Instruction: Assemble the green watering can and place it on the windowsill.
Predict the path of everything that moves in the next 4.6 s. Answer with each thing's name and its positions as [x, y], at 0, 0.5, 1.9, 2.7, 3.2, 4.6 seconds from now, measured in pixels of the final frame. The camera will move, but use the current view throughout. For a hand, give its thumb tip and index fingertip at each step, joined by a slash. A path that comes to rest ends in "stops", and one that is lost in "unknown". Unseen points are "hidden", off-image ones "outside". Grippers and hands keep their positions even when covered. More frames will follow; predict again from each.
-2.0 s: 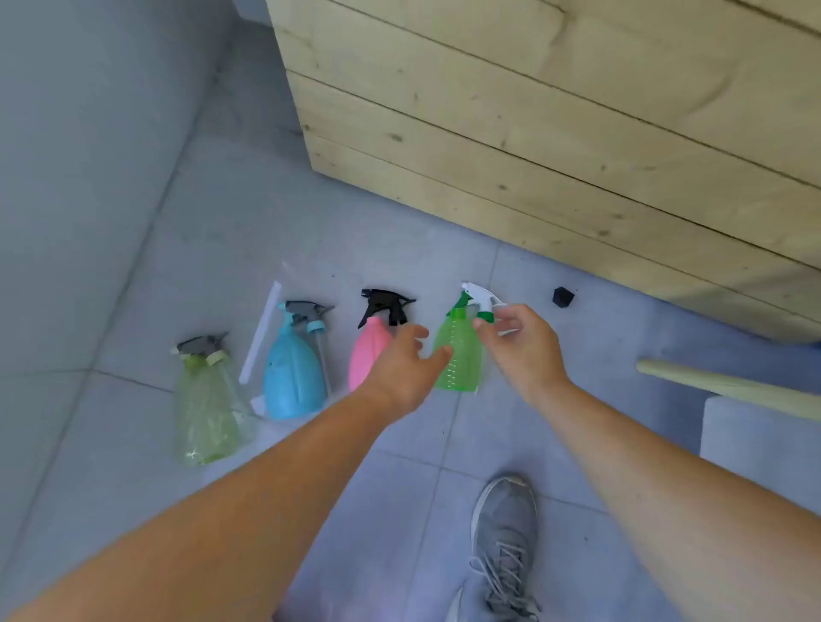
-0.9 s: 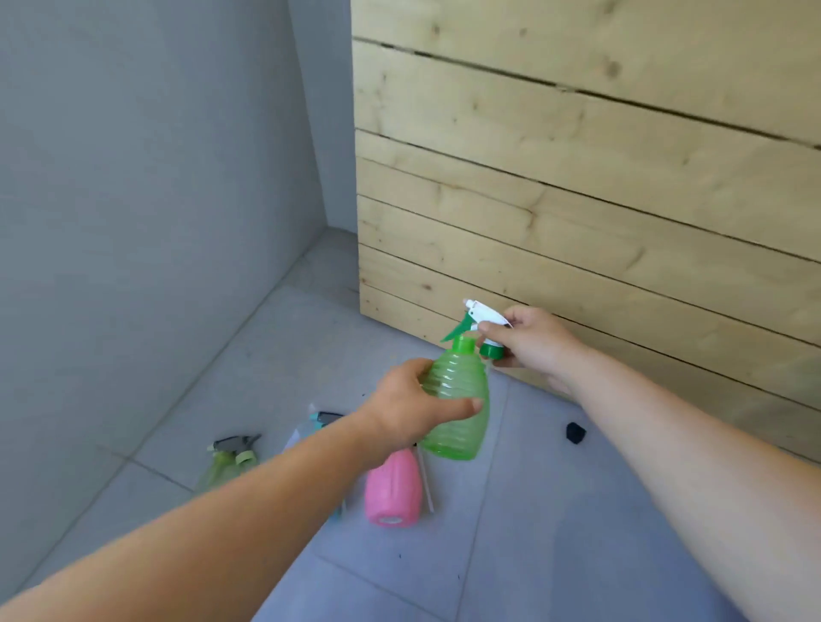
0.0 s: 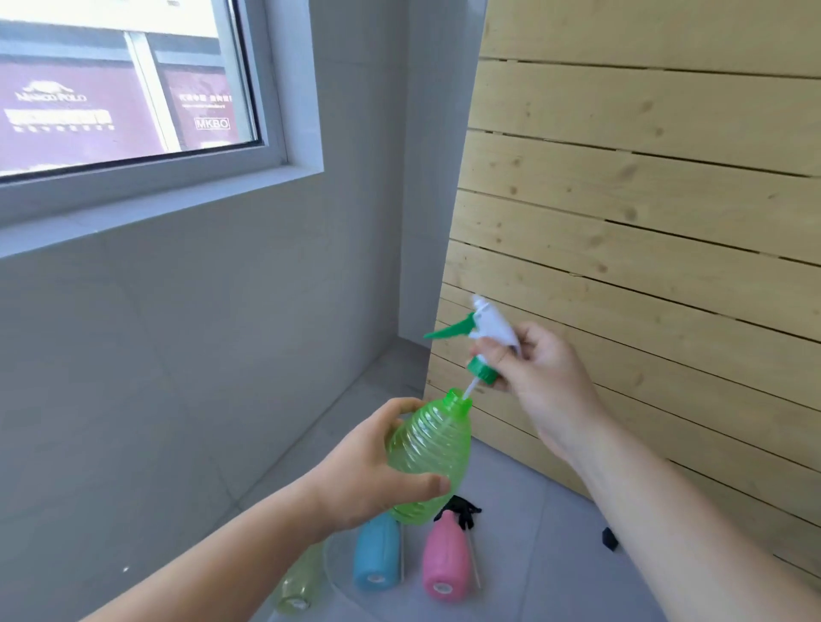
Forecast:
green ribbed bottle: [431, 454] [444, 461] [445, 474] [447, 460] [447, 450] [322, 251]
white and green spray head: [491, 328] [477, 360] [478, 363] [478, 358] [477, 349] [304, 152]
left hand: [443, 487]/[432, 415] [457, 482]/[450, 426] [453, 471]/[455, 437] [459, 473]/[455, 424] [463, 461]/[450, 415] [311, 258]/[320, 232]
right hand: [477, 340]/[480, 339] [474, 399]/[458, 369] [456, 389]/[453, 381] [461, 393]/[458, 372] [459, 385]/[459, 376] [337, 270]/[334, 236]

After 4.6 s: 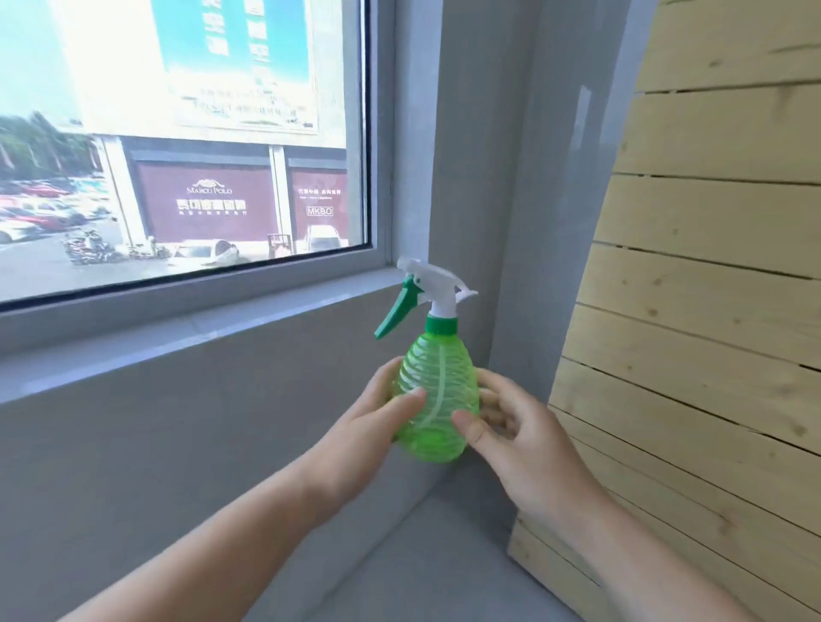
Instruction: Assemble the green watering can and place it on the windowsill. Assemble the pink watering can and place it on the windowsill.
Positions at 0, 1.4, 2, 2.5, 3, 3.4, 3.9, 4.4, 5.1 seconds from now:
green ribbed bottle: [437, 395] [330, 248] [357, 277] stops
white and green spray head: [434, 283] [306, 180] [361, 240] stops
black spray head: outside outside outside outside outside outside [587, 607] [753, 491] [614, 560]
left hand: [419, 395]/[431, 362] [327, 242]/[304, 238] [498, 519]/[485, 518] outside outside outside outside outside outside
right hand: [451, 417]/[450, 373] [381, 269]/[396, 257] [518, 513]/[519, 513] outside outside outside [587, 620]/[592, 617] [751, 518]/[746, 509] [623, 596]/[600, 568]

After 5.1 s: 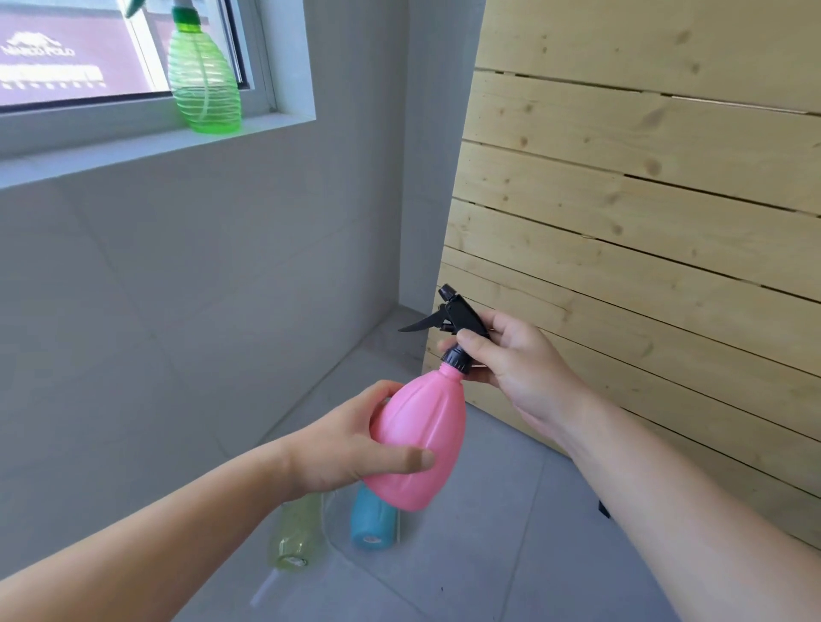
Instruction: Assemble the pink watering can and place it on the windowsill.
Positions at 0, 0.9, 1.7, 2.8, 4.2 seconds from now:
pink bottle: [418, 436] [427, 437] [443, 431] [442, 426] [416, 377]
black spray head: [459, 317] [473, 318] [471, 326] [456, 308] [421, 244]
left hand: [428, 459]/[423, 398] [434, 441]/[451, 404] [452, 429]/[432, 408] [456, 421]/[459, 400] [414, 380]/[407, 348]
right hand: [462, 336]/[450, 325] [470, 368]/[453, 340] [460, 352]/[458, 350] [465, 335]/[459, 335] [458, 294]/[436, 314]

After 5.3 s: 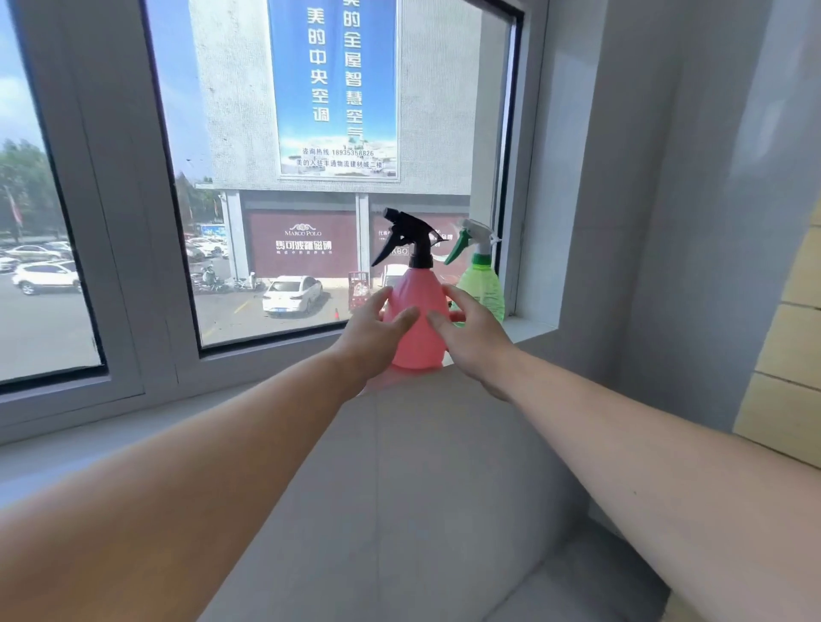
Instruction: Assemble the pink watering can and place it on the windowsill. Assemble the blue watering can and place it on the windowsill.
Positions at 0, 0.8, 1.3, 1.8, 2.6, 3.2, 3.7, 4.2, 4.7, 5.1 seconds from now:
left hand: [418, 306]/[393, 289] [410, 314]/[376, 297] [521, 430]/[505, 420] outside outside outside outside outside outside outside
right hand: [428, 304]/[432, 283] [448, 327]/[463, 300] [557, 461]/[556, 461] outside outside outside outside outside outside outside

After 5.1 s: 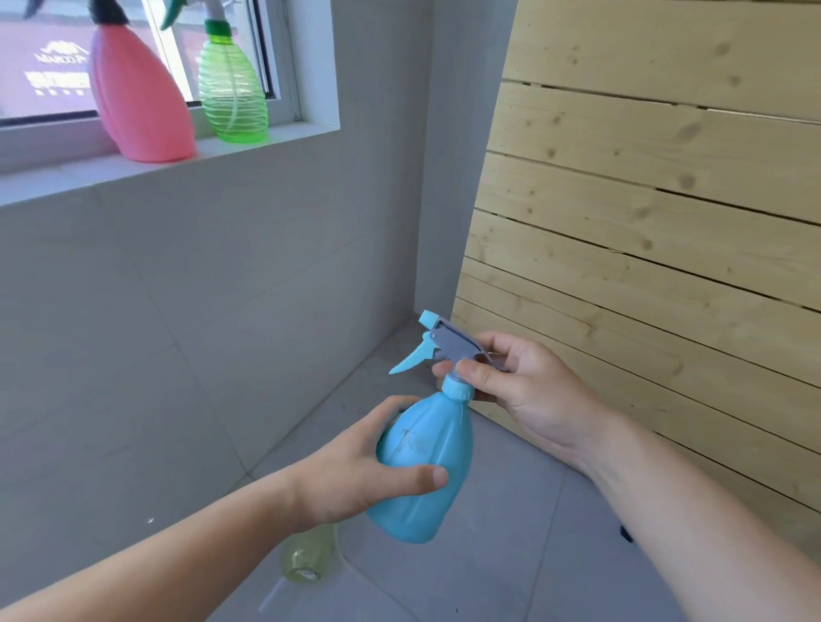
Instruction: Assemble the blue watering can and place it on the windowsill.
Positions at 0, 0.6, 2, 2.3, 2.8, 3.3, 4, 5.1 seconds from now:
blue bottle: [425, 466] [415, 476] [442, 470] [443, 472] [441, 464] [438, 457] [443, 454] [38, 124]
grey and blue spray head: [450, 342] [467, 342] [448, 341] [440, 344] [443, 337] [447, 322] [452, 323] outside
left hand: [443, 473]/[437, 411] [425, 465]/[444, 433] [442, 453]/[456, 452] [456, 460]/[460, 456] [447, 443]/[458, 434] [452, 435]/[466, 431] [463, 442]/[451, 420] outside/[12, 71]
right hand: [457, 363]/[447, 351] [467, 377]/[440, 353] [450, 358]/[436, 356] [446, 358]/[430, 357] [448, 352]/[435, 350] [455, 340]/[438, 340] [457, 342]/[445, 344] [45, 152]/[80, 69]

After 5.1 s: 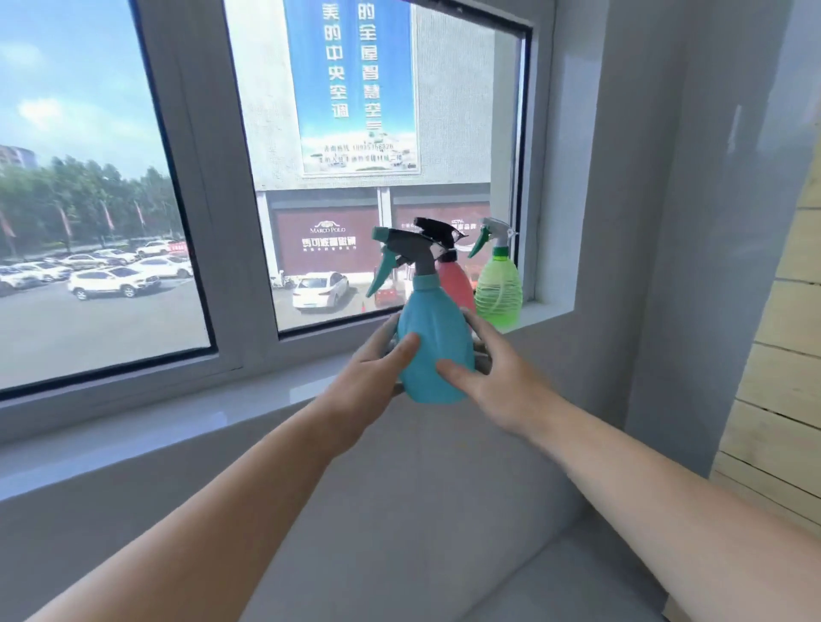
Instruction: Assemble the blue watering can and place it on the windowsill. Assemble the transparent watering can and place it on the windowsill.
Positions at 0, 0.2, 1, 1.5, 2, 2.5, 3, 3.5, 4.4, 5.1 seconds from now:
blue bottle: [434, 344] [392, 324] [380, 315] stops
grey and blue spray head: [409, 247] [375, 235] [369, 236] [368, 243] stops
left hand: [414, 337]/[421, 308] [376, 315]/[381, 297] [371, 313]/[361, 296] [362, 310]/[349, 302] [472, 556]/[466, 562] outside outside outside outside outside
right hand: [434, 362]/[454, 305] [390, 339]/[405, 293] [380, 325]/[401, 286] [421, 326]/[431, 316] [522, 554]/[527, 566] outside outside outside outside [804, 594]/[784, 572]

